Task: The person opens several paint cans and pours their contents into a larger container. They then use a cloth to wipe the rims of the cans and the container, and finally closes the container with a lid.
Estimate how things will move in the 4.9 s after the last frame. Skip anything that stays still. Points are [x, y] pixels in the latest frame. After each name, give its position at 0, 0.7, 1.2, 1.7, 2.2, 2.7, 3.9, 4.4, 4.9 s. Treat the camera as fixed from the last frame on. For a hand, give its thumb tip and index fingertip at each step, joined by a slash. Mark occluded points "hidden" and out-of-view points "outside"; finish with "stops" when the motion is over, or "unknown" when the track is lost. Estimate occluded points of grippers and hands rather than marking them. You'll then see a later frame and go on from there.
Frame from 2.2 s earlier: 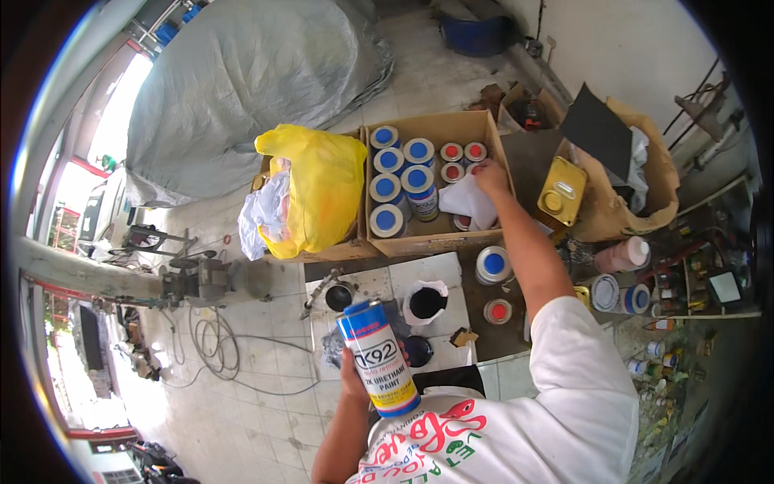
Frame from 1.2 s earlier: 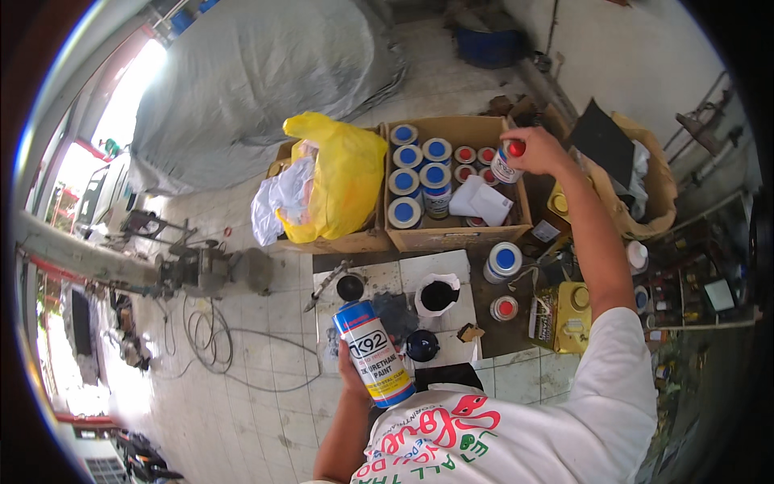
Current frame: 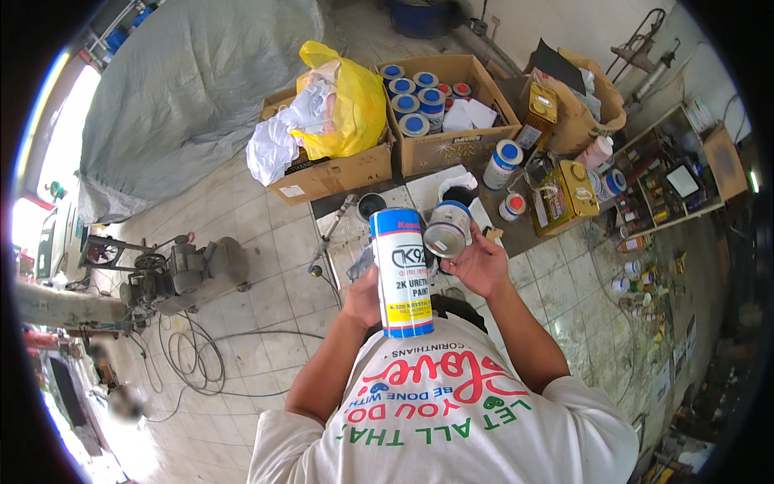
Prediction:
tall K92 paint can: [402, 272] [379, 260] [404, 264] [409, 263] [383, 264] [379, 229] [414, 199] [411, 234] [398, 217]
small red-capped can: [447, 230] [460, 242] [460, 247] [467, 246] [510, 213] [491, 197] [450, 138] stops
small red-capped can: [444, 91] [444, 91] [444, 91] [444, 91] [444, 91] [444, 91] [444, 91] [440, 94] [483, 78]
small blue can cap: hidden hidden [376, 201] [385, 199] [359, 202] [351, 173] [369, 165] [365, 202] [363, 163]
left hand: [364, 262]/[408, 254] [344, 271]/[383, 242] [377, 273]/[403, 247] [384, 271]/[411, 243] [357, 272]/[390, 241] [351, 233]/[382, 210] [395, 209]/[407, 188] [391, 244]/[401, 222] [366, 224]/[399, 198]
right hand: [482, 229]/[462, 212] [479, 227]/[445, 208] [483, 239]/[450, 209] [476, 230]/[450, 218] [501, 209]/[522, 199] [485, 205]/[489, 189] [445, 105]/[447, 98] [434, 102]/[439, 86] [500, 69]/[470, 65]

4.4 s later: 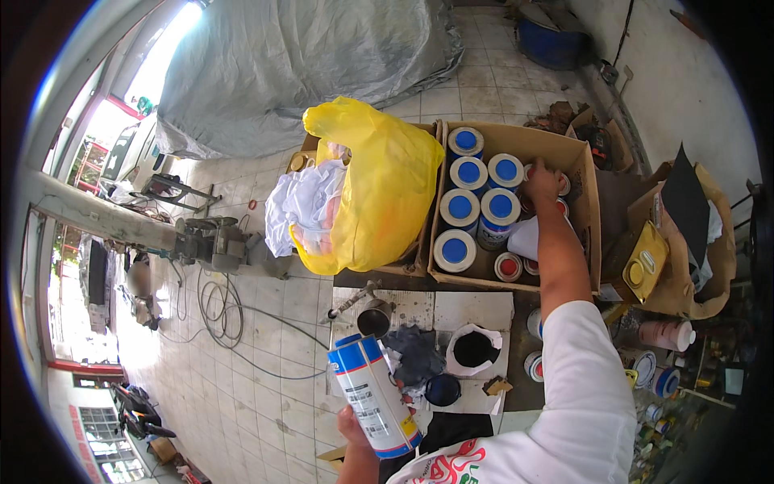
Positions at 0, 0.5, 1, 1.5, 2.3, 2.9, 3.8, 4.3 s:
tall K92 paint can: [375, 397] [357, 390] [307, 416] [312, 416] [330, 456] [338, 466] [343, 464] [344, 467]
small red-capped can: [533, 174] [569, 245] [392, 417] [347, 465] outside outside outside outside
small blue can cap: [348, 340] [341, 320] [301, 363] [295, 358] [316, 404] [324, 419] [332, 411] [336, 415]
left hand: [341, 407]/[380, 370] [316, 391]/[374, 364] [274, 408]/[329, 401] [282, 405]/[323, 400] [291, 457]/[349, 435] [297, 470]/[359, 444] [296, 452]/[348, 449] [298, 457]/[349, 450]
right hand: [523, 182]/[537, 160] [606, 235]/[565, 203] [428, 402]/[398, 384] [390, 464]/[360, 424] outside/[396, 457] outside/[404, 467] outside/[405, 480] outside/[405, 478]

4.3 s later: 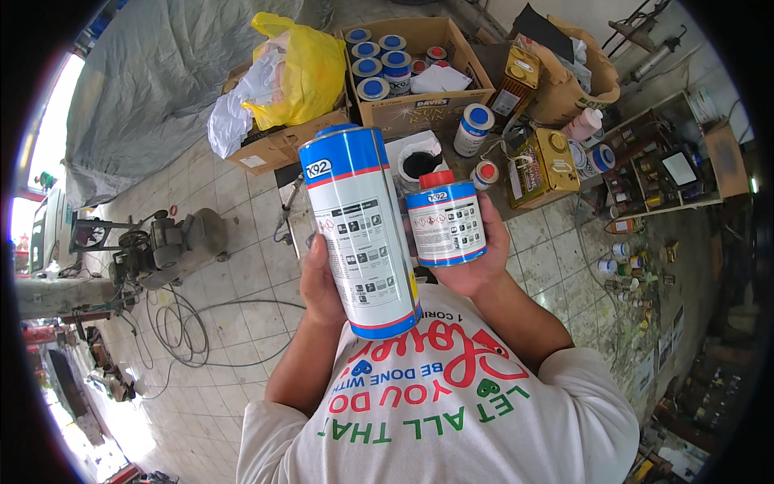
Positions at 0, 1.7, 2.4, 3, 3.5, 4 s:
tall K92 paint can: [360, 232] [304, 251] [299, 243] [355, 238] [340, 247] [347, 232]
small red-capped can: [445, 221] [392, 423] [395, 269] [448, 202] stops
small blue can cap: [335, 128] [251, 206] [269, 211] [349, 224] [327, 237] [341, 225]
left hand: [307, 240]/[356, 211] [302, 270]/[299, 232] [317, 263]/[299, 229] [379, 259]/[347, 225] [368, 262]/[333, 238] [369, 253]/[337, 223]
right hand: [490, 191]/[424, 183] outside/[317, 408] [400, 301]/[387, 244] [438, 217]/[446, 186] [405, 242]/[388, 221] [408, 230]/[398, 212]

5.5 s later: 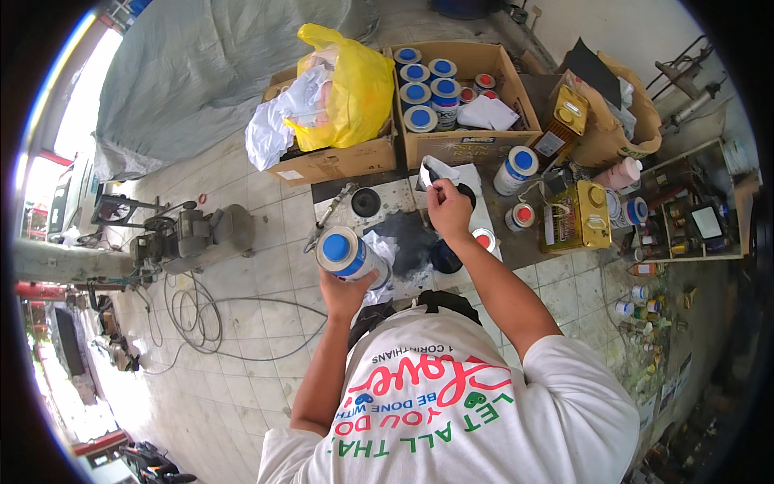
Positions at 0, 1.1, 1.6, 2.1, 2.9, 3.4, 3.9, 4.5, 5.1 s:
tall K92 paint can: [351, 258] [344, 263] [362, 271] [382, 275] [428, 249] [444, 254] stops
paint-stained paper strainer: [434, 177] [422, 210] stops
round blue plastic lid: [445, 257] [432, 243] [455, 200] [450, 196] [454, 203] [451, 207] [452, 208] [455, 207] [458, 203]
small blue can cap: [335, 247] [330, 253] [352, 262] [379, 266] [430, 243] [447, 251] stops
left hand: [374, 272]/[341, 247] [370, 281]/[346, 255] [383, 292]/[355, 263] [403, 297]/[371, 264] [445, 266]/[416, 234] [415, 253]/[413, 229] [442, 195]/[436, 196] [453, 189]/[445, 189] [439, 205]/[436, 198]
right hand: [429, 189]/[434, 188] [428, 258]/[428, 234] [446, 218]/[459, 212] [431, 193]/[438, 179] [450, 185]/[456, 176] [467, 204]/[470, 203] [467, 204]/[471, 205] [464, 195]/[470, 200] [473, 206]/[474, 206]

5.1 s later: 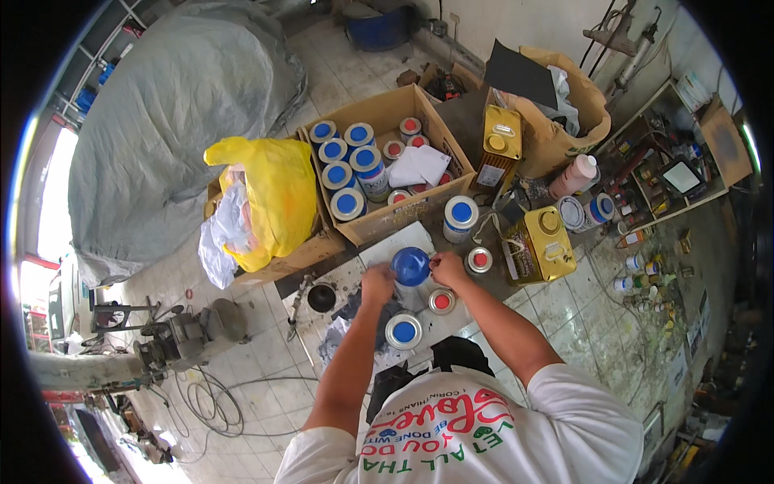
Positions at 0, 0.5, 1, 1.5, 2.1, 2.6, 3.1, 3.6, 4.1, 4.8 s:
tall K92 paint can: [460, 219] [460, 219] [460, 219] [460, 219] [460, 219] [460, 219] [454, 221] [483, 215] [485, 325] [321, 371]
clean white paper strainer: [429, 165] [411, 164] [422, 133] [358, 265] [395, 320] [358, 316] [331, 348] [316, 332] [315, 314] [315, 319]
left hand: [392, 275]/[388, 268] [348, 334]/[342, 325] [349, 378]/[345, 372] [349, 309]/[327, 289] [375, 324]/[368, 304] [340, 322]/[334, 315] [326, 359]/[334, 366] [313, 344]/[318, 346] [305, 332]/[293, 332] [349, 392]/[313, 359]
right hand: [427, 263]/[428, 262] [418, 179]/[415, 148] [428, 135]/[424, 125] [384, 265]/[373, 251] [404, 309]/[405, 301] [405, 273]/[408, 264] [448, 224]/[451, 185] [523, 192]/[547, 137] [558, 271]/[479, 204] [379, 362]/[362, 321]

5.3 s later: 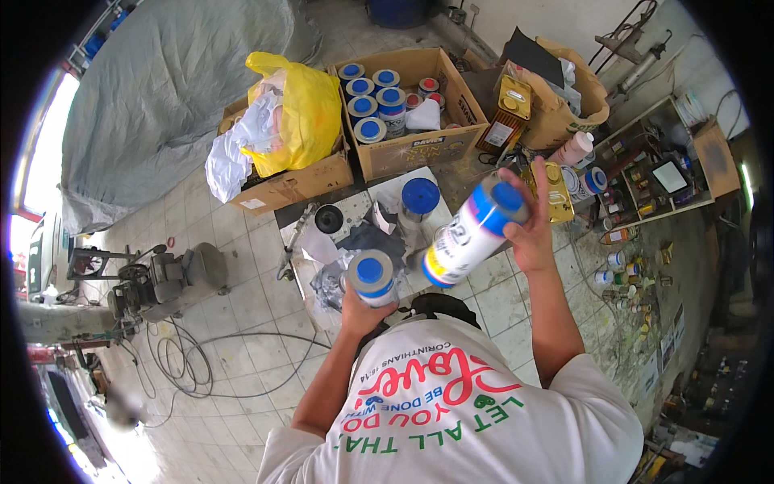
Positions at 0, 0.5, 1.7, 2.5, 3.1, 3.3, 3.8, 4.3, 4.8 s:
tall K92 paint can: [473, 232] [486, 247] [484, 254] [385, 279] [387, 274] [395, 273] [402, 276] [393, 268] [395, 273]
tall K92 paint can: [373, 278] [412, 230] [415, 237] stops
small blue can cap: [507, 196] [480, 229] hidden hidden [376, 273] [378, 266] [385, 247] [371, 247] [384, 238]
left hand: [394, 303]/[365, 271] [427, 252]/[399, 225] [496, 250]/[502, 236] [377, 273]/[370, 268] [375, 283]/[362, 271] [351, 241]/[351, 252] [372, 244]/[390, 249] [358, 244]/[376, 249] [384, 241]/[381, 250]
right hand: [482, 236]/[496, 180] [497, 251]/[509, 209] [481, 264]/[508, 234] [378, 304]/[386, 263] [371, 297]/[389, 269] [372, 296]/[402, 266] [407, 306]/[402, 282] [392, 304]/[394, 271] [400, 302]/[396, 283]

